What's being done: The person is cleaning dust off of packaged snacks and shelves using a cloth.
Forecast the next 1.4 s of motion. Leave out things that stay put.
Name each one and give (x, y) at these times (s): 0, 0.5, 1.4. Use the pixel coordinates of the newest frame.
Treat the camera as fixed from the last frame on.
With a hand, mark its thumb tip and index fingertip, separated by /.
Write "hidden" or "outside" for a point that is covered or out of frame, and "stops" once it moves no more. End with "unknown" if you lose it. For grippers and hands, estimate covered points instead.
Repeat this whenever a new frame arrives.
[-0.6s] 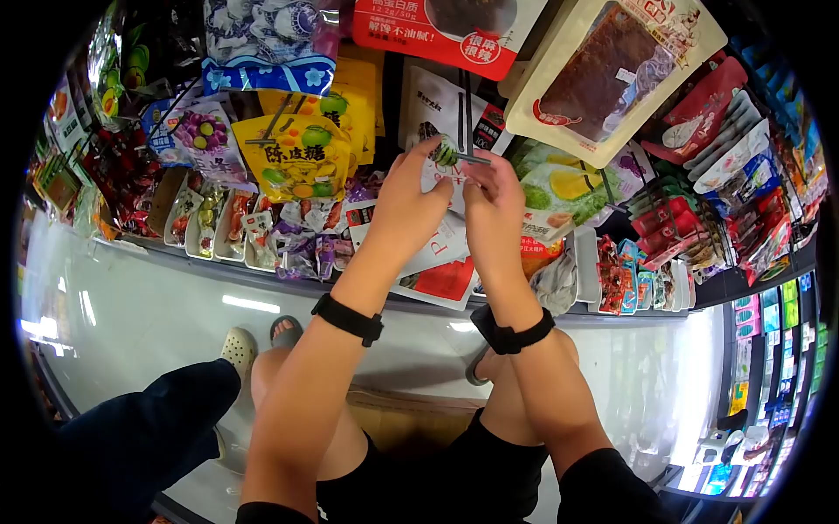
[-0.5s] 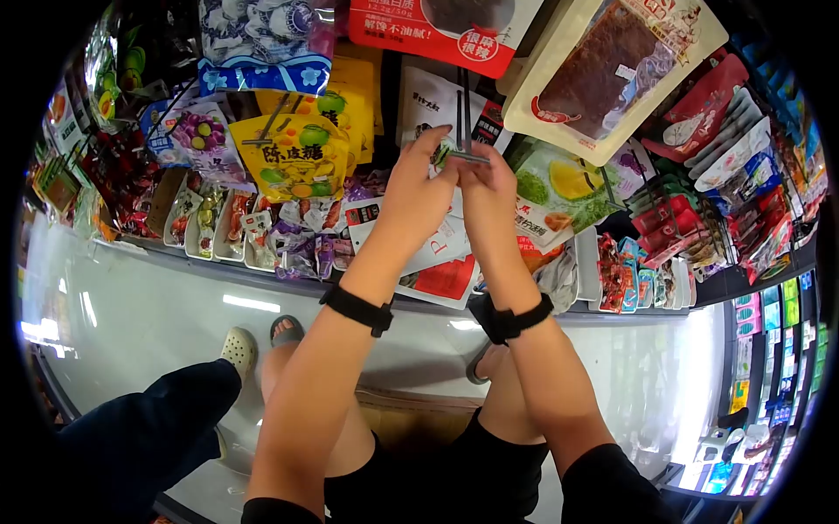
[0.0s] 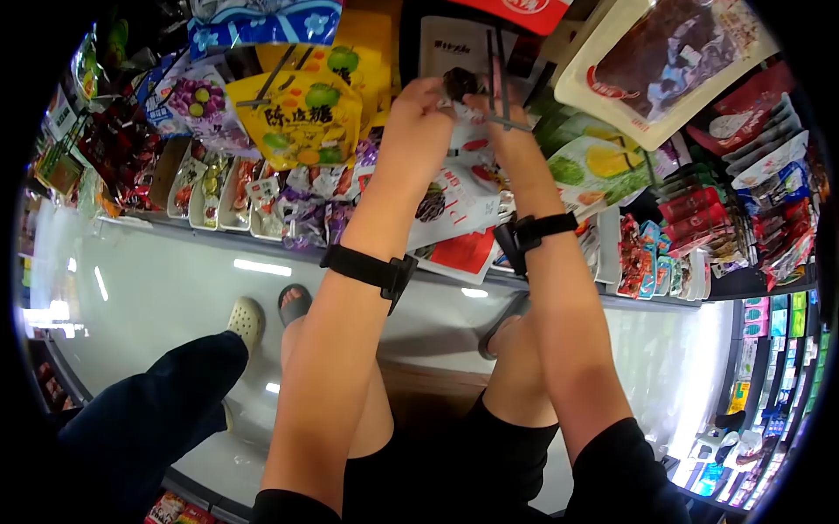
white plum snack pouch: (442, 203) (427, 203) (405, 196)
left hand: (444, 105)/(443, 81) (358, 130)/(376, 144) (338, 155)/(349, 153)
right hand: (467, 98)/(487, 59) (445, 234)/(448, 222) (419, 225)/(412, 207)

